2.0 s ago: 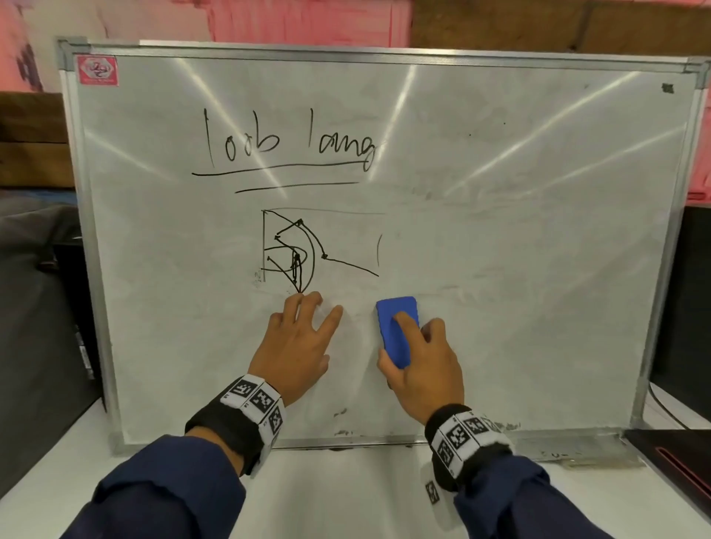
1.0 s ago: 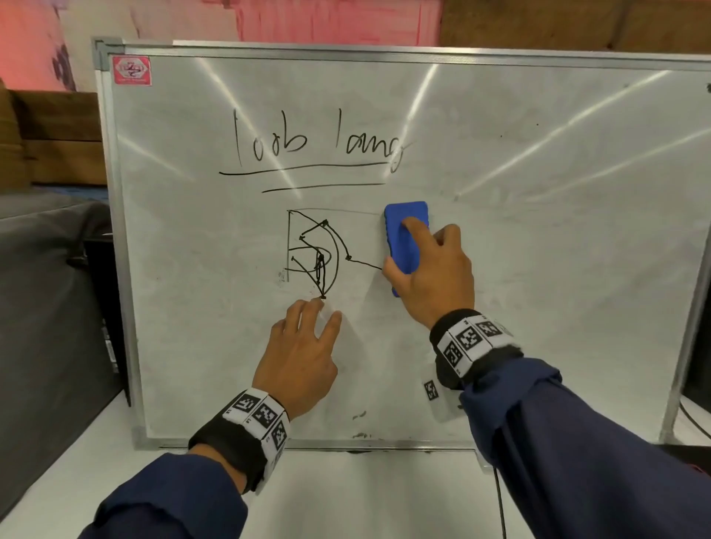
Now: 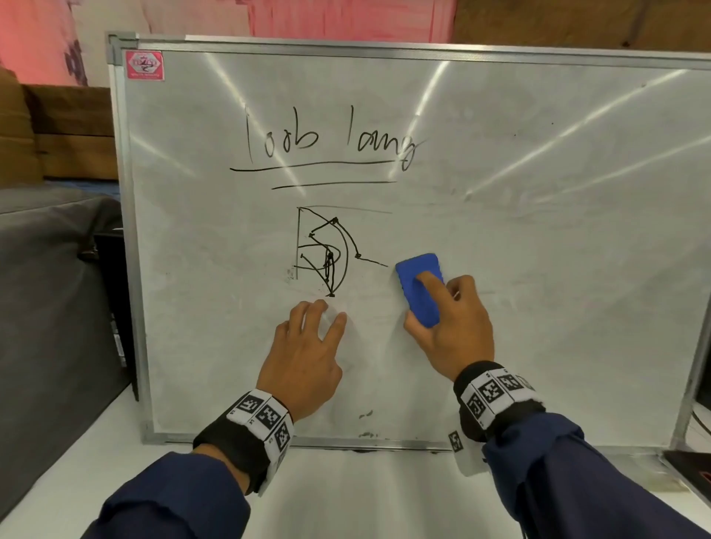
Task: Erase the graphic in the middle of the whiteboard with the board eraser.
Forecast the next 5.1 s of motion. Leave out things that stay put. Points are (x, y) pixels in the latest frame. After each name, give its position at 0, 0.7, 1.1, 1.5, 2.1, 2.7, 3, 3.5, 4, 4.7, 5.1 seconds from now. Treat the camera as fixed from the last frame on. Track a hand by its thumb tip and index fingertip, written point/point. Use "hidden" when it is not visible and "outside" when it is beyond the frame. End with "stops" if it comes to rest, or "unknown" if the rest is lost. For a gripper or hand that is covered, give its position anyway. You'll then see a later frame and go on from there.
blue board eraser: (423, 291) (374, 298) (349, 316) (340, 327) (313, 308) (308, 298) (309, 297) (311, 292) (302, 291) (300, 282) (307, 275)
left hand: (332, 366)/(335, 321) (327, 354)/(326, 315) (345, 297)/(329, 278) (358, 327)/(328, 287) (331, 322)/(315, 280) (319, 315)/(309, 274) (322, 312)/(309, 271) (324, 305)/(310, 264) (318, 302)/(297, 261) (310, 296)/(300, 255) (315, 293)/(307, 252)
right hand: (406, 318)/(417, 285) (367, 329)/(370, 292) (337, 358)/(348, 306) (354, 375)/(352, 325) (381, 414)/(377, 394) (384, 462)/(389, 451) (381, 456)/(381, 434) (386, 450)/(389, 445) (383, 449)/(386, 444) (375, 303)/(387, 267) (384, 224)/(398, 199)

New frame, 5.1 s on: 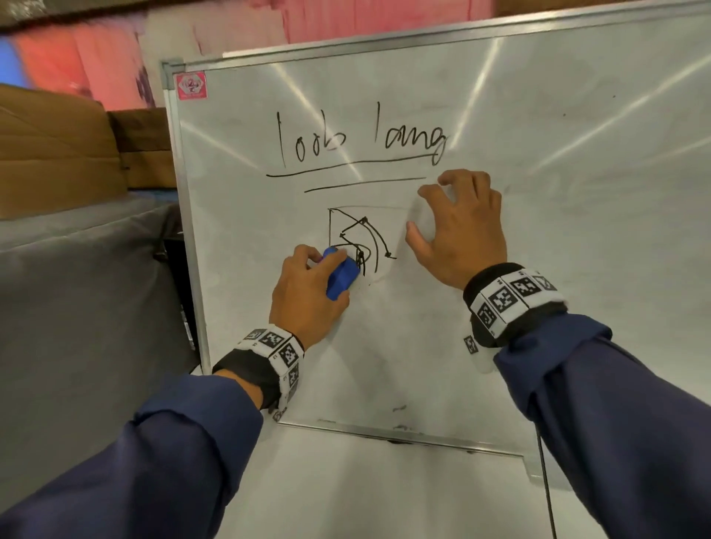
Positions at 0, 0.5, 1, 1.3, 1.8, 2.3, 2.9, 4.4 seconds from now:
blue board eraser: (338, 275) (351, 270) (370, 282) (358, 280) (350, 279) (359, 284) (367, 277) (383, 288)
left hand: (346, 291)/(338, 252) (359, 286)/(355, 249) (376, 306)/(375, 275) (372, 293)/(358, 263) (367, 275)/(345, 250) (380, 280)/(359, 253) (386, 275)/(366, 251) (242, 243)/(202, 217)
right hand: (411, 224)/(427, 197) (433, 239)/(448, 213) (430, 247)/(447, 220) (434, 253)/(446, 227) (429, 267)/(442, 240) (404, 294)/(418, 258) (401, 295)/(413, 263) (378, 316)/(377, 277)

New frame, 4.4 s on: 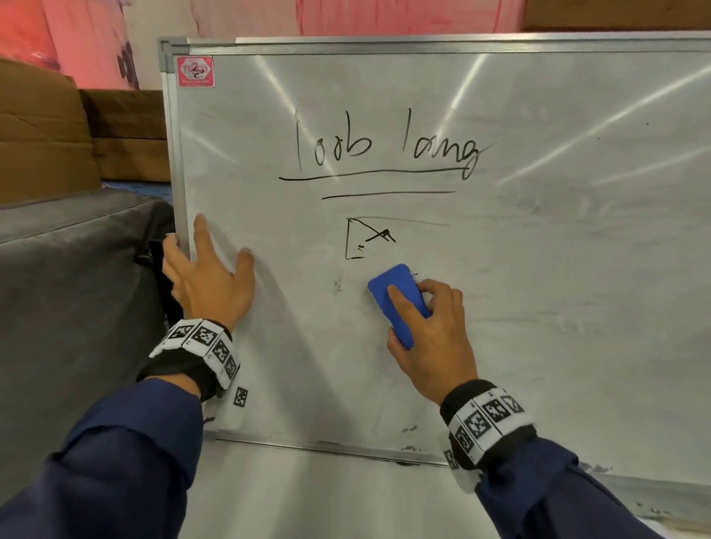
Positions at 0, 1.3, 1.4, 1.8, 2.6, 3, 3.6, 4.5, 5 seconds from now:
blue board eraser: (401, 304) (405, 304) (418, 294) (419, 286) (387, 255) (370, 239) (394, 266) (460, 259) (434, 276)
left hand: (245, 251)/(200, 219) (253, 243)/(182, 241) (254, 242)/(182, 241) (255, 242)/(187, 245) (253, 240)/(185, 242) (252, 240)/(187, 243) (252, 240)/(187, 246) stops
right hand: (395, 334)/(397, 293) (398, 333)/(400, 290) (408, 323)/(414, 280) (409, 315)/(416, 273) (381, 287)/(382, 245) (365, 272)/(367, 231) (389, 295)/(385, 256) (441, 286)/(455, 243) (417, 300)/(428, 261)

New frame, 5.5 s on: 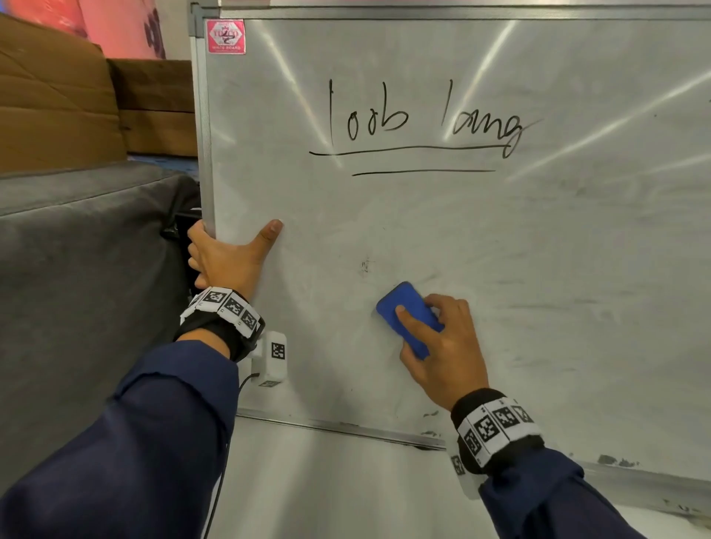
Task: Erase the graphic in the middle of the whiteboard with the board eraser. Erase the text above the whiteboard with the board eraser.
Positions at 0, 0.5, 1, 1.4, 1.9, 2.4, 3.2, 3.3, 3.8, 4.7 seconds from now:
blue board eraser: (411, 319) (382, 312) (386, 315) (385, 276) (347, 228) (314, 182) (302, 169) (301, 168) (314, 158) (333, 147)
left hand: (280, 219)/(213, 221) (280, 220)/(213, 223) (279, 221)/(210, 218) (330, 235)/(311, 217) (365, 203)/(337, 182) (336, 160)/(306, 132) (319, 165)/(290, 130) (317, 164)/(288, 129) (334, 157)/(306, 127) (354, 124)/(320, 94)
right hand: (409, 344)/(405, 308) (371, 337)/(376, 300) (366, 336)/(380, 299) (364, 291)/(389, 256) (338, 267)/(357, 246) (477, 101)/(486, 96) (548, 27)/(582, 11) (549, 28)/(584, 8) (551, 31)/(587, 5) (553, 33)/(588, 1)

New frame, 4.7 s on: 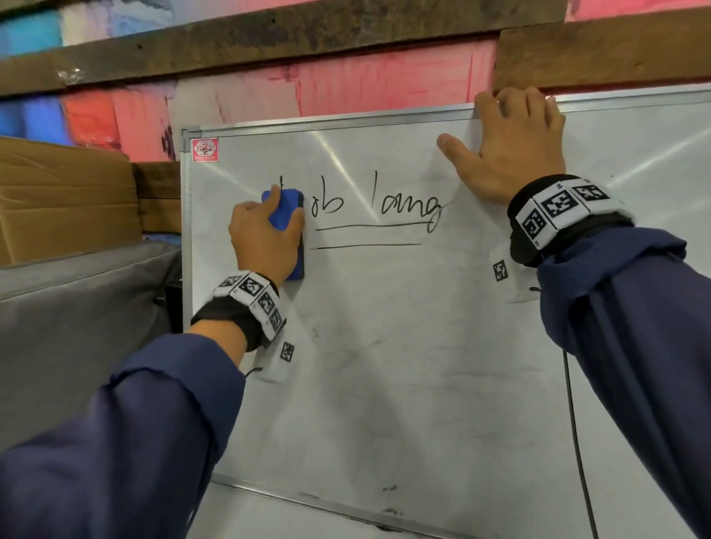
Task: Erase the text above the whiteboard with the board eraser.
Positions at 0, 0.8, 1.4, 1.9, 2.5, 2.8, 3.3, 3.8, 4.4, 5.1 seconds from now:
blue board eraser: (284, 229) (268, 207) (309, 235) (320, 230) (329, 236) (304, 214) (311, 229) (345, 225) (355, 202) (286, 204)
left hand: (299, 211)/(273, 188) (279, 186)/(251, 167) (324, 237)/(304, 212) (334, 239)/(320, 209) (345, 241)/(324, 212) (320, 197)/(290, 179) (331, 213)/(304, 194) (362, 227)/(342, 202) (373, 196)/(346, 176) (303, 186)/(275, 173)

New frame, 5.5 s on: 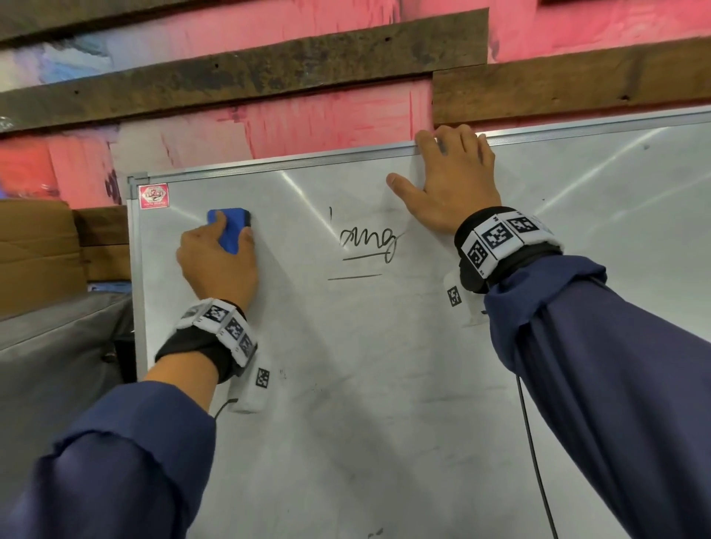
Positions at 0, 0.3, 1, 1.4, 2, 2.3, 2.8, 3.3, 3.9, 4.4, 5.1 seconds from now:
blue board eraser: (230, 243) (310, 253) (242, 263) (305, 238) (342, 259) (352, 238) (366, 244) (384, 263) (341, 249) (351, 302) (342, 304)
left hand: (248, 227)/(220, 217) (330, 252)/(304, 230) (262, 251)/(232, 237) (323, 235)/(297, 213) (361, 265)/(342, 235) (371, 243)/(350, 218) (386, 252)/(364, 225) (399, 278)/(388, 244) (357, 261)/(345, 230) (367, 316)/(359, 282) (357, 318)/(343, 283)
right hand: (395, 174)/(421, 141) (394, 174)/(421, 144) (394, 174)/(420, 142) (395, 173)/(422, 143) (407, 171)/(422, 145) (410, 171)/(422, 142) (410, 171)/(422, 142) (412, 169)/(422, 139) (413, 166)/(423, 140) (413, 169)/(424, 143) (404, 182)/(425, 141)

